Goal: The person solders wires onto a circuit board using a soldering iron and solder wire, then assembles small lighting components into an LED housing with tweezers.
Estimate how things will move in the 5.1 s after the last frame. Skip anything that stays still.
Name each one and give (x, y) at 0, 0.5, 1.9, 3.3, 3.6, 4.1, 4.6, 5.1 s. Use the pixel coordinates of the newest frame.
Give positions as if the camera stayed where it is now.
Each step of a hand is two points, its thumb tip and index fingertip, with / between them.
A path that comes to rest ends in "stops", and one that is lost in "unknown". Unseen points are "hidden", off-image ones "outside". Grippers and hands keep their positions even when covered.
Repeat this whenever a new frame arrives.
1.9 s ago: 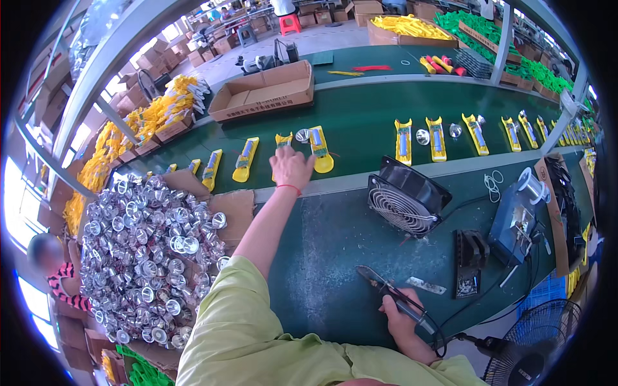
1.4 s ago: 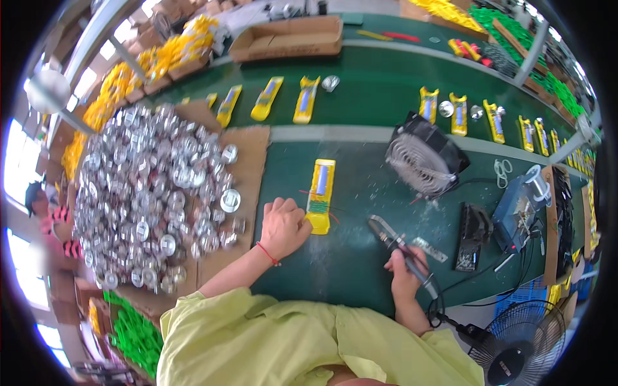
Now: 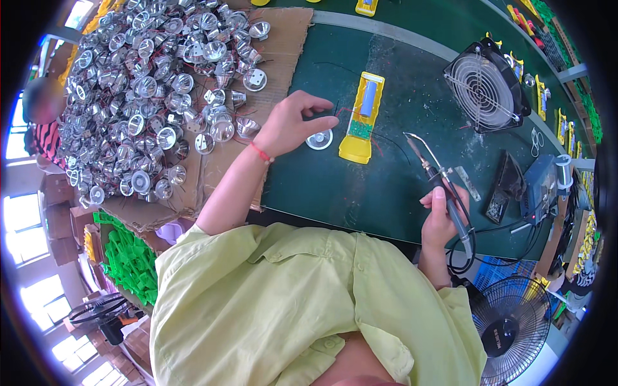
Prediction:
soldering iron: (446, 193) (414, 188) (407, 181) (461, 198) (440, 198) (417, 198) (413, 194) (431, 194)
yellow flashlight housing: (363, 118) (363, 118) (363, 118) (351, 143) (357, 145) (357, 145) (357, 145) (363, 144)
silver LED reflector with wires: (319, 137) (326, 145) (332, 143) (350, 175) stops
left hand: (329, 121)/(324, 111) (344, 143)/(336, 144) (346, 140)/(340, 143) (326, 151)/(338, 137) (350, 162)/(354, 155) (347, 148)/(346, 143) stops
right hand: (438, 189)/(444, 182) (402, 184)/(411, 178) (396, 175)/(403, 170) (457, 193)/(460, 186) (435, 196)/(440, 189) (405, 193)/(412, 187) (403, 189)/(408, 185) (427, 189)/(429, 184)

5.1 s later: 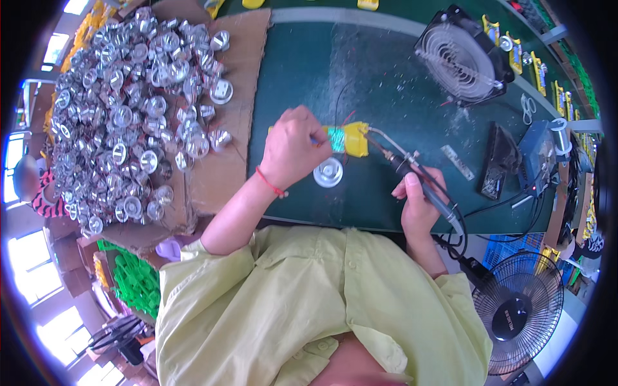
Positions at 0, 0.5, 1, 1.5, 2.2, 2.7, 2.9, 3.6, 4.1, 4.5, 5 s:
soldering iron: (416, 179) (439, 166) (426, 170) (427, 167) (432, 166) (432, 179) (425, 174) (419, 175) (419, 176) (416, 177) (411, 176)
yellow flashlight housing: (331, 139) (325, 131) outside outside stops
yellow flashlight housing: hidden outside outside outside (312, 112) stops
silver LED reflector with wires: (327, 172) (328, 170) outside outside outside outside outside outside outside outside hidden
silver LED reflector with wires: (220, 139) (220, 139) (220, 139) (220, 139) (220, 139) (223, 145) (228, 139) (221, 126) (243, 141) (257, 151) (276, 166)
left hand: (321, 142)/(317, 141) (292, 150)/(296, 124) outside (318, 2)/(312, 6) (247, 160)/(228, 136) (216, 163)/(221, 144) (233, 151)/(239, 141) (230, 135)/(228, 119) (244, 156)/(240, 133) (253, 159)/(238, 142) (276, 145)/(275, 136)
right hand: (410, 175)/(413, 169) (431, 158)/(433, 157) (414, 163)/(419, 161) (415, 160)/(419, 159) (418, 159)/(423, 156) (419, 174)/(424, 171) (411, 171)/(416, 167) (406, 171)/(408, 165) (406, 172)/(408, 167) (402, 173)/(405, 168) (400, 177)/(407, 167)

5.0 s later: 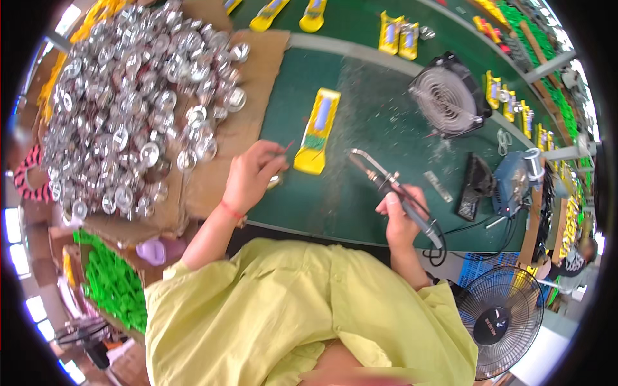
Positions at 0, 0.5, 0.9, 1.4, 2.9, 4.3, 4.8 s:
soldering iron: (399, 196) (372, 193) (370, 191) (378, 190) (400, 188) (401, 178) (400, 178)
silver LED reflector with wires: (274, 179) (281, 160) (285, 162) hidden (282, 183) stops
left hand: (279, 159)/(278, 151) (297, 155)/(292, 156) (301, 157)/(295, 158) (302, 156)/(294, 160) (281, 151)/(281, 152) unknown
right hand: (389, 196)/(396, 188) (355, 188)/(363, 181) (353, 186)/(360, 180) (362, 185)/(370, 177) (388, 181)/(392, 177) (392, 172)/(396, 166) (392, 172)/(396, 166)

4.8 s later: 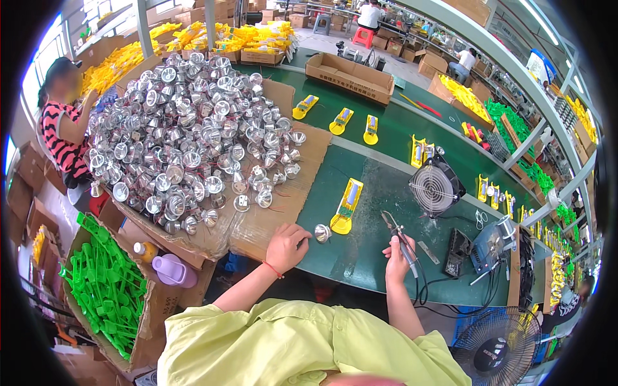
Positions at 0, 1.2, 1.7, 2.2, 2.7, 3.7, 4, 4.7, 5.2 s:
soldering iron: (402, 243) (409, 245) (410, 242) (411, 244) (408, 244) (396, 250) (399, 250) (392, 251) (393, 257)
yellow flashlight housing: (348, 206) (348, 206) (348, 206) (348, 206) (348, 206) (348, 206) (346, 206) (400, 160) (412, 153)
yellow flashlight housing: (341, 121) (341, 121) (341, 121) (341, 121) (341, 121) (341, 121) (341, 121) (341, 121) (377, 124)
silver LED reflector with wires: (323, 233) (323, 233) (323, 233) (323, 233) (323, 233) (323, 233) (323, 233) (388, 177) (401, 164)
left hand: (305, 240)/(307, 237) (311, 242)/(313, 235) (315, 244)/(316, 239) (314, 243)/(314, 237) (314, 243)/(314, 237) (312, 245)/(314, 238) (330, 221)/(323, 219) (391, 163)/(384, 163) (378, 142)/(374, 142)
right hand: (396, 238)/(398, 235) (401, 236)/(403, 234) (405, 236)/(406, 234) (403, 235)/(404, 232) (402, 235)/(402, 233) (391, 246)/(396, 241) (391, 242)/(395, 237) (384, 245)/(388, 241) (384, 250)/(387, 247)

